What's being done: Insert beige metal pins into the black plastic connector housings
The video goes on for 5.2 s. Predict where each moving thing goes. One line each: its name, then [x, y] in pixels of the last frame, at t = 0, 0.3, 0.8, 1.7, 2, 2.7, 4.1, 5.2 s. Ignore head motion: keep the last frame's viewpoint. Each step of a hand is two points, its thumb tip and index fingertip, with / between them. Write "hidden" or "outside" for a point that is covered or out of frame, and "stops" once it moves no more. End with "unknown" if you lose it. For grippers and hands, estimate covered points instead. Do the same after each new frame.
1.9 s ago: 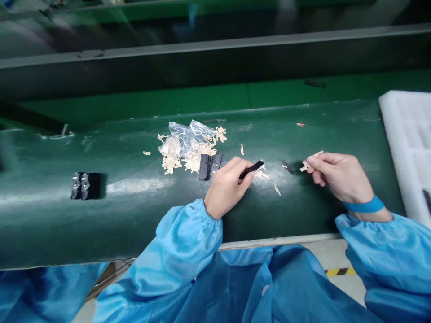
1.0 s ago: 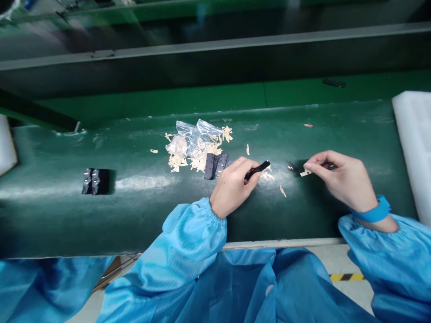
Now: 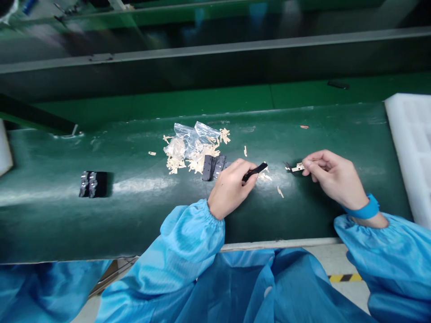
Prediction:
black plastic connector housing: [255, 170] [260, 175] [270, 186] [240, 162] [238, 162] [234, 161] [232, 161] [253, 179]
small black and beige contact strip: [298, 168] [298, 168] [291, 169] [257, 162] [255, 169] [263, 160] [247, 158] [264, 166]
left hand: [253, 175]/[258, 172] [261, 179]/[263, 177] [275, 189]/[285, 184] [252, 162]/[248, 168] [252, 163]/[247, 168] [244, 163]/[242, 170] [245, 161]/[244, 164] [261, 179]/[257, 171]
right hand: [302, 161]/[305, 164] [302, 164]/[303, 167] [296, 168]/[295, 168] [260, 161]/[257, 161] [258, 170]/[257, 174] [266, 165]/[267, 168] [283, 154]/[280, 158] [263, 170]/[271, 177]

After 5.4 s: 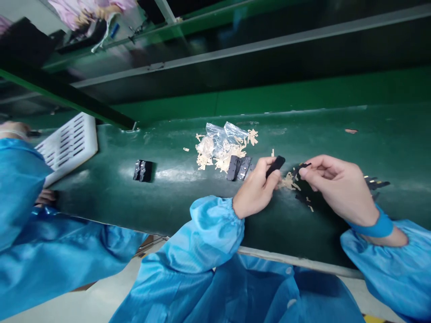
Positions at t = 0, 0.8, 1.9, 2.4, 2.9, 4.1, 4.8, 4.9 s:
black plastic connector housing: [275, 166] [288, 172] [290, 172] [290, 172] [284, 171] [288, 175] stops
left hand: [281, 173]/[280, 162] [295, 180]/[297, 169] [295, 182]/[298, 171] [296, 181]/[298, 172] [294, 172]/[284, 177] [296, 186]/[287, 179] [297, 186]/[289, 181] [302, 187]/[289, 182]
right hand: [295, 171]/[303, 172] [295, 176]/[301, 179] [295, 176]/[301, 180] [294, 175]/[300, 178] [300, 170]/[304, 168] [298, 176]/[300, 180] [300, 176]/[303, 181] [300, 178]/[303, 182]

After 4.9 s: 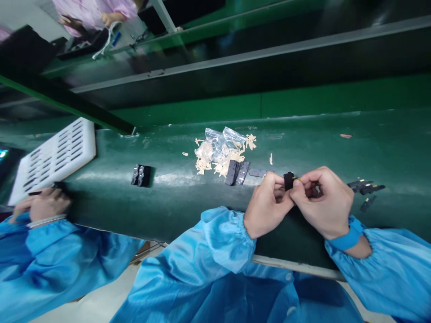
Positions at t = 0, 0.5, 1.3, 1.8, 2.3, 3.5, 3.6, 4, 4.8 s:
black plastic connector housing: [288, 180] [287, 178] [285, 177] [287, 179] [289, 179] [300, 184] [300, 185] [296, 184] [303, 188]
left hand: [300, 191]/[287, 186] [287, 187]/[289, 177] [286, 185]/[290, 175] [285, 186]/[290, 176] [296, 186]/[293, 182] [296, 190]/[296, 193] [296, 191]/[296, 195] [292, 188]/[296, 190] [295, 195]/[302, 195]
right hand: [298, 182]/[301, 187] [298, 180]/[300, 184] [297, 177]/[300, 180] [296, 177]/[303, 181] [306, 170]/[309, 167] [301, 178]/[298, 180] [295, 182]/[296, 180] [309, 174]/[310, 174] [305, 175]/[309, 180]

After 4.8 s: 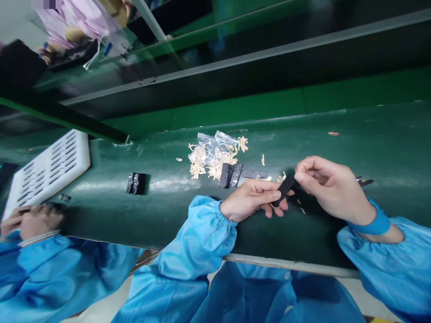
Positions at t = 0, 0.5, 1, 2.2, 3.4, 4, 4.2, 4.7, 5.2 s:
black plastic connector housing: [284, 188] [283, 192] [284, 195] [311, 107] stops
black plastic connector housing: [253, 174] [253, 174] [253, 174] [256, 174] [265, 173] [261, 174] [258, 174] [263, 177] [266, 177]
small black and beige contact strip: [294, 201] [294, 201] [294, 201] [294, 201] hidden [280, 184] [276, 179] [275, 184] [277, 184]
left hand: [285, 194]/[293, 194] [287, 196]/[290, 202] [287, 197]/[289, 205] [254, 174]/[257, 170] [273, 179]/[275, 175] [276, 172]/[274, 185] [279, 176]/[266, 186] [273, 182]/[265, 187] [275, 181]/[272, 183]
right hand: [294, 175]/[299, 179] [292, 182]/[278, 177] [294, 172]/[285, 191] [290, 179]/[296, 181] [303, 203]/[307, 197] [288, 181]/[290, 183] [283, 183]/[280, 184] [277, 184]/[280, 186] [279, 181]/[279, 183]

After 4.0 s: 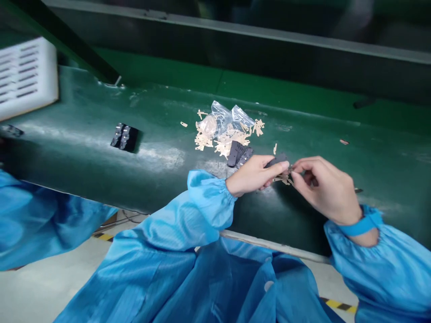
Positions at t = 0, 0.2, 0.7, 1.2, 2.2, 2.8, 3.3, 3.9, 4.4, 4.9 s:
black plastic connector housing: [276, 161] [273, 160] [275, 165] [279, 166] [274, 160] [274, 158] [282, 165] [282, 161] [292, 164] [292, 165]
small black and beige contact strip: [290, 175] [288, 170] [283, 175] [285, 175] [285, 167] [287, 165] [289, 164] [299, 166] stops
left hand: [291, 163]/[282, 176] [292, 167]/[273, 174] [280, 173]/[270, 176] [283, 171]/[278, 174] [283, 170]/[278, 170] [279, 166]/[277, 165] [283, 169]/[276, 164] [280, 169]/[279, 163] [293, 173]/[292, 168] [291, 174]/[292, 167]
right hand: [296, 175]/[299, 176] [289, 175]/[288, 176] [285, 175]/[283, 178] [286, 173]/[284, 175] [297, 170]/[296, 168] [308, 166]/[305, 168] [298, 166]/[294, 173] [294, 169]/[298, 170] stops

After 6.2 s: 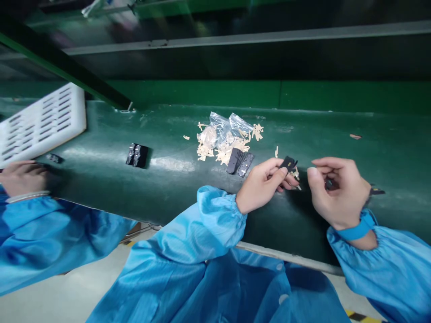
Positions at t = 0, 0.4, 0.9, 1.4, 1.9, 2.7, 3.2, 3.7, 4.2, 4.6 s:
black plastic connector housing: [287, 166] [289, 171] [293, 173] [293, 173] [291, 173] [294, 173] [292, 183] stops
small black and beige contact strip: [294, 164] [298, 169] [303, 174] [303, 174] [301, 171] hidden hidden hidden hidden hidden
left hand: [292, 168]/[293, 169] [291, 178]/[294, 174] [292, 182]/[294, 178] [292, 182]/[294, 179] [288, 180]/[292, 177] [296, 180]/[297, 180] [304, 184]/[299, 188] [301, 186]/[289, 187] [299, 182]/[294, 186] [299, 185]/[294, 188]
right hand: [310, 170]/[314, 164] [296, 174]/[295, 166] [298, 175]/[303, 178] [298, 176]/[304, 180] [296, 175]/[302, 171] [298, 173]/[305, 176] [300, 177]/[299, 175] [301, 184]/[300, 182] [321, 169]/[322, 171] [313, 174]/[317, 178]

